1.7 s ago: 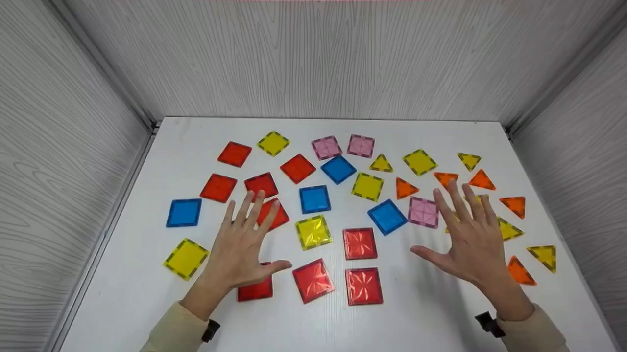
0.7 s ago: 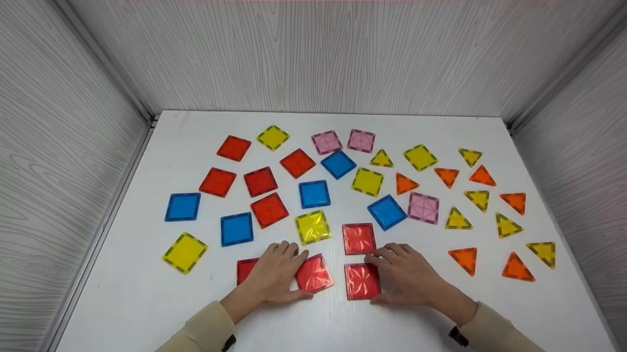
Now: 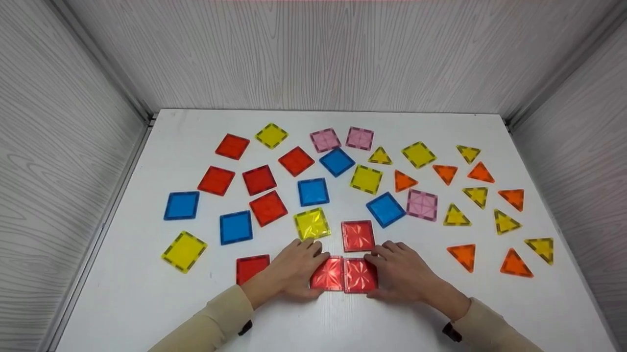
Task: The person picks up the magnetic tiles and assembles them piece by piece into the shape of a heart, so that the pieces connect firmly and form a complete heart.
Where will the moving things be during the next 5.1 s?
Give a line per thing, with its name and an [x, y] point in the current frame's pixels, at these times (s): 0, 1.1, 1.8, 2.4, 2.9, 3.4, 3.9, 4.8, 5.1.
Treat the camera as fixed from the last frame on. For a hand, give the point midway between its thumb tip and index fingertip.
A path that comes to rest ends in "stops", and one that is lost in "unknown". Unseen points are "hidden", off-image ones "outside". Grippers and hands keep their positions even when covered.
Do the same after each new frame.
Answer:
yellow square magnetic tile: [312, 224] [312, 224] [313, 224] [321, 229] [327, 234] stops
left hand: [323, 269] [325, 264] [314, 233] [315, 229] [324, 234] [320, 247] unknown
right hand: [362, 273] [355, 232] [358, 239] [358, 241] [358, 240] [359, 239] [343, 211] [311, 185] [319, 185]

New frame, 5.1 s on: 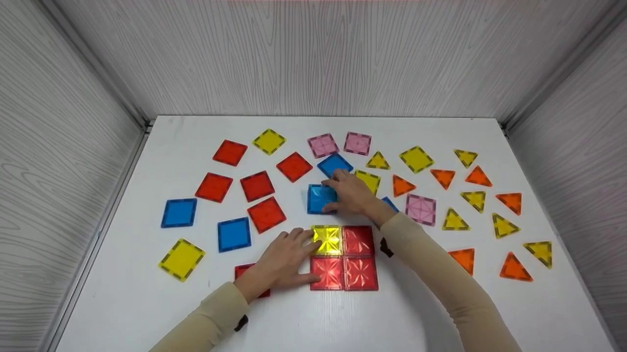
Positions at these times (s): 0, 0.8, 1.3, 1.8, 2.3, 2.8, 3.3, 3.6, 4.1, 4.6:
blue square magnetic tile: [322, 198] [346, 204] [359, 215] [360, 220] stops
red square magnetic tile: [266, 214] [266, 214] [266, 214] [266, 214] [266, 214] [268, 214] [269, 214] [271, 212] [274, 213] [282, 212]
left hand: [318, 256] [319, 255] [319, 256] [319, 255] [279, 220] [268, 215] [268, 212] [269, 210] [270, 202] [283, 205]
right hand: [317, 191] [343, 195] [357, 208] [357, 215] stops

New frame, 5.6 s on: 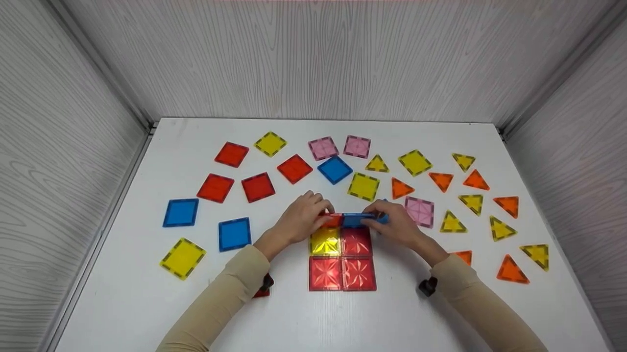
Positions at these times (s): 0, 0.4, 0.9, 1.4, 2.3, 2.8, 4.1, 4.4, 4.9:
blue square magnetic tile: [234, 234] [234, 234] [234, 234] [236, 234] [244, 229] [266, 223] [305, 236] [307, 236] [307, 228]
left hand: [330, 212] [321, 209] [263, 218] [245, 230] [250, 227] [273, 215] [306, 219] [307, 222] [308, 212]

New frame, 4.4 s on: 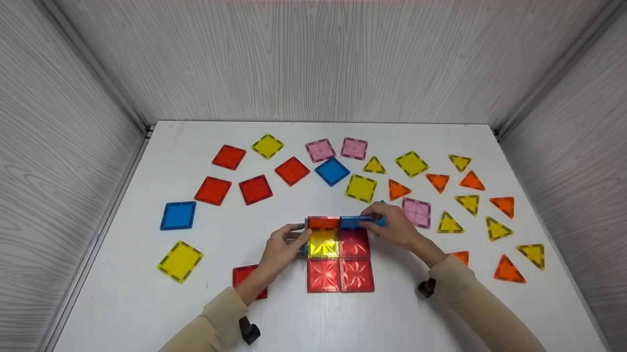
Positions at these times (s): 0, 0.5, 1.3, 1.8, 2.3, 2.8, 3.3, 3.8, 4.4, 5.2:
red square magnetic tile: [323, 276] [315, 271] [306, 253] stops
red square magnetic tile: [357, 275] [347, 279] [335, 269] stops
yellow square magnetic tile: [323, 243] [321, 241] [321, 227] stops
red square magnetic tile: [323, 223] [325, 219] [329, 206] stops
blue square magnetic tile: [305, 238] [305, 230] [307, 211] stops
red square magnetic tile: [249, 284] [249, 284] [249, 284] [249, 284] [249, 284] [251, 283] [259, 267] [275, 243] [292, 242] [293, 241]
left hand: [305, 224] [306, 214] [309, 197] [275, 224] [264, 260] [263, 279] [269, 262] [280, 228] [295, 224] [290, 234]

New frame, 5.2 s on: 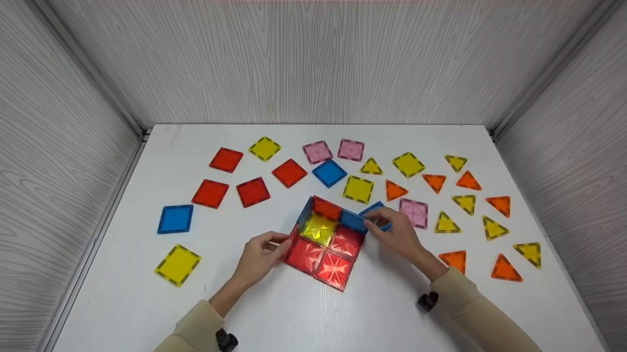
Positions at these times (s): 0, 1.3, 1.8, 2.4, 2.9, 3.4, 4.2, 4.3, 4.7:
red square magnetic tile: [304, 256] [294, 236] stops
red square magnetic tile: [334, 271] [308, 264] stops
red square magnetic tile: [346, 242] [336, 250] stops
blue square magnetic tile: [353, 221] [351, 234] stops
blue square magnetic tile: [305, 213] [315, 203] stops
red square magnetic tile: [291, 242] [288, 214] stops
yellow square magnetic tile: [177, 265] [177, 265] [177, 265] [182, 263] [188, 258] [222, 241] [273, 240] [275, 239] [278, 237]
left hand: [288, 236] [275, 208] [225, 234] [186, 255] [191, 250] [223, 231] [269, 224] [271, 222] [273, 220]
right hand: [359, 216] [349, 232] [343, 232] [344, 232] [344, 233] [344, 233] [344, 233] [344, 233] [341, 229]

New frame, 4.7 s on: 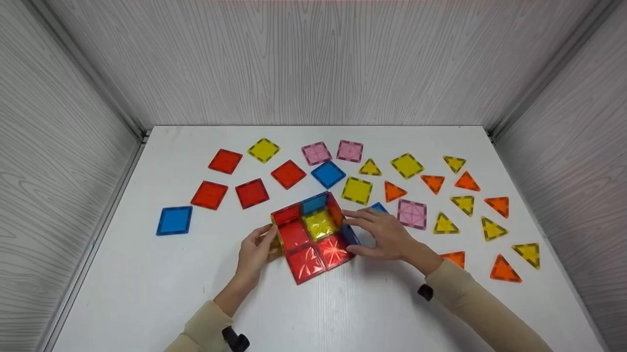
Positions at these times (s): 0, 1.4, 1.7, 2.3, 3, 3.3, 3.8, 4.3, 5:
blue square magnetic tile: [350, 238] [346, 254] stops
red square magnetic tile: [334, 210] [344, 221] stops
blue square magnetic tile: [313, 203] [328, 206] stops
red square magnetic tile: [286, 215] [298, 206] stops
yellow square magnetic tile: [277, 238] [281, 220] stops
blue square magnetic tile: [174, 221] [174, 221] [174, 221] [174, 221] [180, 218] [178, 225] [179, 231] [207, 228] [251, 238]
left hand: [272, 221] [279, 207] [266, 209] [199, 211] [185, 210] [182, 218] [180, 225] [208, 223] [250, 231]
right hand: [340, 230] [339, 215] [339, 220] [340, 228] stops

